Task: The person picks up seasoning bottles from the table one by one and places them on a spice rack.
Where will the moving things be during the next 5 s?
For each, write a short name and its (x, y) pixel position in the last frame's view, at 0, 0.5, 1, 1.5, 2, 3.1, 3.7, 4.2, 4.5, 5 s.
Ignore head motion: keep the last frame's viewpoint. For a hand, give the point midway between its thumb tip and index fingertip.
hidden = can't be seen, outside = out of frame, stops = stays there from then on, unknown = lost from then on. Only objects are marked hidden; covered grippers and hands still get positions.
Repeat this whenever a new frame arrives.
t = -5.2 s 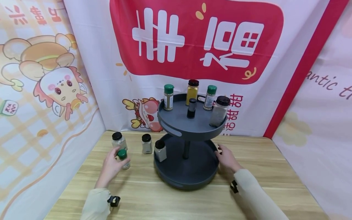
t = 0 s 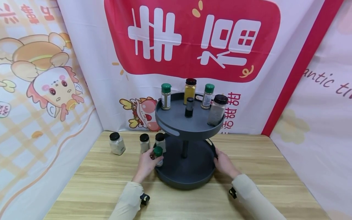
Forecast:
green-capped spice bottle: (158, 156) (156, 158) (155, 157) (155, 156) (153, 151) stops
left hand: (159, 154) (158, 154) (157, 154) (157, 152) (150, 149) (137, 143) (143, 139) stops
right hand: (212, 152) (212, 153) (213, 154) (212, 155) (211, 154) (211, 145) (210, 144) (210, 145) (210, 146) (211, 148)

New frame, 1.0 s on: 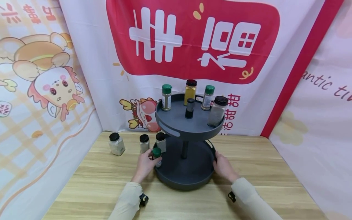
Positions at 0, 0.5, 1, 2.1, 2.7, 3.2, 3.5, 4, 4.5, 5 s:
green-capped spice bottle: (157, 157) (158, 156) (154, 150) stops
left hand: (157, 154) (156, 153) (150, 149) (137, 143) (143, 140) (145, 140) (144, 140) (145, 141) (145, 143) (144, 145)
right hand: (212, 155) (211, 156) (211, 155) (210, 146) (210, 145) (210, 146) (210, 147) (211, 149) (211, 150) (211, 151)

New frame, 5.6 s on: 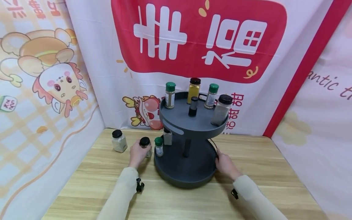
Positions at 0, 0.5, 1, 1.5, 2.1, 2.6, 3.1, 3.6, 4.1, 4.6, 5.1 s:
small black-capped spice jar: (146, 147) (146, 148) (145, 147) (146, 147) (150, 146) (158, 147) (162, 150) stops
left hand: (146, 145) (146, 147) (145, 146) (145, 145) (149, 143) (156, 145) (161, 148) (161, 148) (161, 149) (161, 149) (159, 147)

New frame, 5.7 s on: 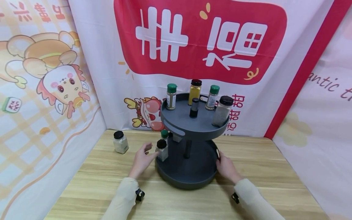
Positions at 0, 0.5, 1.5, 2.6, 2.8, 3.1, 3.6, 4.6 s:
left hand: (153, 147) (142, 148) (119, 149) (118, 139) stops
right hand: (215, 154) (215, 155) (216, 154) (214, 146) (214, 146) (214, 147) (214, 147) (215, 150)

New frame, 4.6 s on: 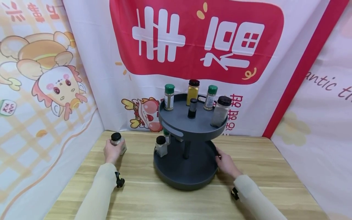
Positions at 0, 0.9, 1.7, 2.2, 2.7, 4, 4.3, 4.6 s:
square black-capped spice jar: (118, 143) (124, 146) (133, 143) (142, 144) (151, 145) (162, 151) stops
left hand: (115, 139) (122, 142) (132, 141) (141, 142) (150, 143) (161, 148) stops

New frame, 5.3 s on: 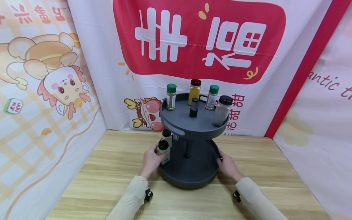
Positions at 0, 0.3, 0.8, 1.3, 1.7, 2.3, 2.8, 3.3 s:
left hand: (163, 148) (163, 148) (163, 148) (163, 149) (163, 147) (159, 145) (152, 146) (148, 149)

